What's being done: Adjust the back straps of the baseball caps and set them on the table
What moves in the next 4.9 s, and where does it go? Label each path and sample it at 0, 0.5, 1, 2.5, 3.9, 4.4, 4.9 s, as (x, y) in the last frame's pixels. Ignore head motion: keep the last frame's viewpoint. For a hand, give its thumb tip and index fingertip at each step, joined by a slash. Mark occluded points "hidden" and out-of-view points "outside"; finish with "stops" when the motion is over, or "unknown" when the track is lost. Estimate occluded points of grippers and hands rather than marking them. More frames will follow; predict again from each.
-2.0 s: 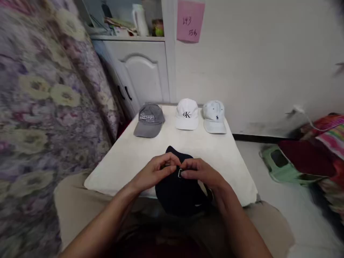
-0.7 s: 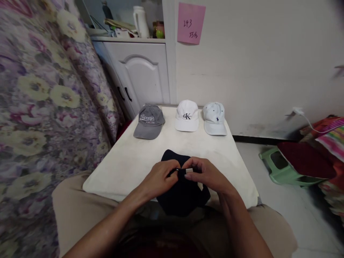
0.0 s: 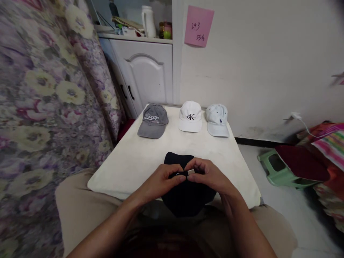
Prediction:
navy baseball cap: (186, 191) (173, 194) (167, 200) (169, 183) (172, 172) stops
left hand: (186, 177)/(183, 182) (168, 184)/(162, 191) (162, 191)/(155, 197) (153, 153)/(152, 149) unknown
right hand: (187, 178)/(186, 171) (182, 181)/(187, 185) (173, 183)/(180, 185) (194, 160)/(192, 156) (196, 150)/(190, 148) (194, 151)/(189, 151) (202, 185)/(201, 189)

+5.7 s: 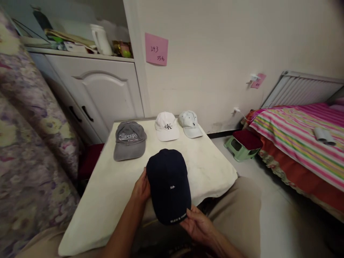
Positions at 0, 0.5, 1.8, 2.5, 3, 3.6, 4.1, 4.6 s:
navy baseball cap: (169, 186) (204, 154) (211, 153) (212, 153) (212, 154) (212, 153) (213, 157) (213, 157)
left hand: (148, 169)/(154, 162) (150, 168)/(157, 166) (153, 171)/(157, 167) (154, 171)/(157, 167) (154, 171)/(156, 166) (155, 171)/(156, 166) (156, 173)/(156, 168) (140, 170)/(139, 164)
right hand: (186, 211)/(182, 201) (220, 177)/(217, 171) (230, 170)/(233, 166) (231, 174)/(235, 169) (230, 174)/(233, 168) (230, 174)/(233, 168) (230, 182)/(234, 179) (184, 181)/(185, 185)

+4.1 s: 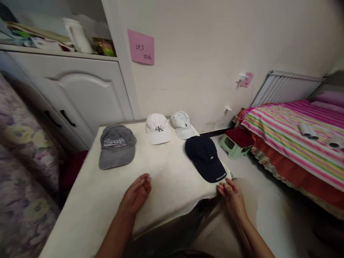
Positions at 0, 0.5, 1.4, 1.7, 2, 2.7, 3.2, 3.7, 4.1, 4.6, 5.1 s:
grey "Always" baseball cap: (117, 146) (117, 146) (117, 146) (116, 146) (117, 141) (110, 131) (162, 186) (171, 206) (166, 207) (162, 182) (161, 228)
left hand: (146, 181)/(146, 176) (128, 180)/(126, 173) (115, 174)/(112, 168) (111, 163)/(108, 161) (112, 153)/(107, 148) (111, 147)/(103, 137) (158, 214)/(153, 203) (145, 206)/(149, 200) (140, 193)/(142, 188) (127, 186)/(134, 177) (139, 227)/(140, 229)
right hand: (224, 185)/(227, 181) (176, 189)/(177, 192) (173, 190)/(173, 193) (173, 190)/(173, 194) (172, 191)/(173, 193) (173, 190)/(173, 193) (182, 175)/(176, 173) (185, 184)/(181, 182) (192, 177)/(185, 176) (187, 162)/(183, 161) (186, 223)/(183, 217)

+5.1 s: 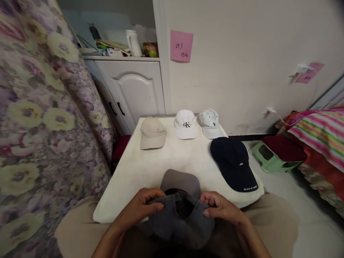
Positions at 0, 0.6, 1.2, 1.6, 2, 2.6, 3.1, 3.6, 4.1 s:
grey "Always" baseball cap: (181, 211) (182, 212) (185, 214) (183, 217) (181, 214) (182, 213) (184, 213) (182, 217) (178, 217)
left hand: (164, 203)/(164, 205) (171, 207)/(170, 206) (174, 204)/(176, 204) (180, 201)/(181, 206) (180, 201)/(181, 203) (176, 197)/(175, 205) (174, 199)/(174, 208) (171, 199)/(172, 207) (172, 199)/(173, 205)
right hand: (205, 216)/(202, 210) (208, 219)/(206, 212) (202, 195)/(198, 195) (184, 203)/(183, 194) (180, 201)/(186, 197) (195, 182)/(190, 187) (198, 182)/(192, 181) (185, 187)/(184, 198) (178, 194)/(183, 203)

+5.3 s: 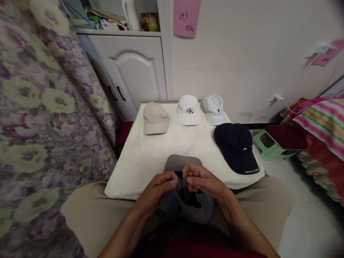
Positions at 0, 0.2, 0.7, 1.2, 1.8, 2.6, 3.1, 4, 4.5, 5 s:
right hand: (187, 181)/(187, 179) (185, 179)/(185, 177) (187, 174)/(181, 181) (183, 181)/(184, 184) (183, 186)/(184, 187) (184, 179)/(183, 185) (185, 186)/(185, 183) (184, 190)/(186, 184) (195, 178)/(192, 178) (193, 180)/(190, 171)

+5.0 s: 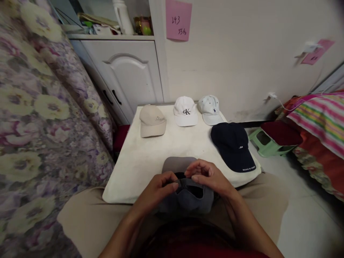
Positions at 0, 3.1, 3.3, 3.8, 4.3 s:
right hand: (191, 181)/(187, 172) (192, 173)/(194, 175) (193, 172)/(195, 175) (190, 174)/(192, 178) (187, 175)/(190, 176)

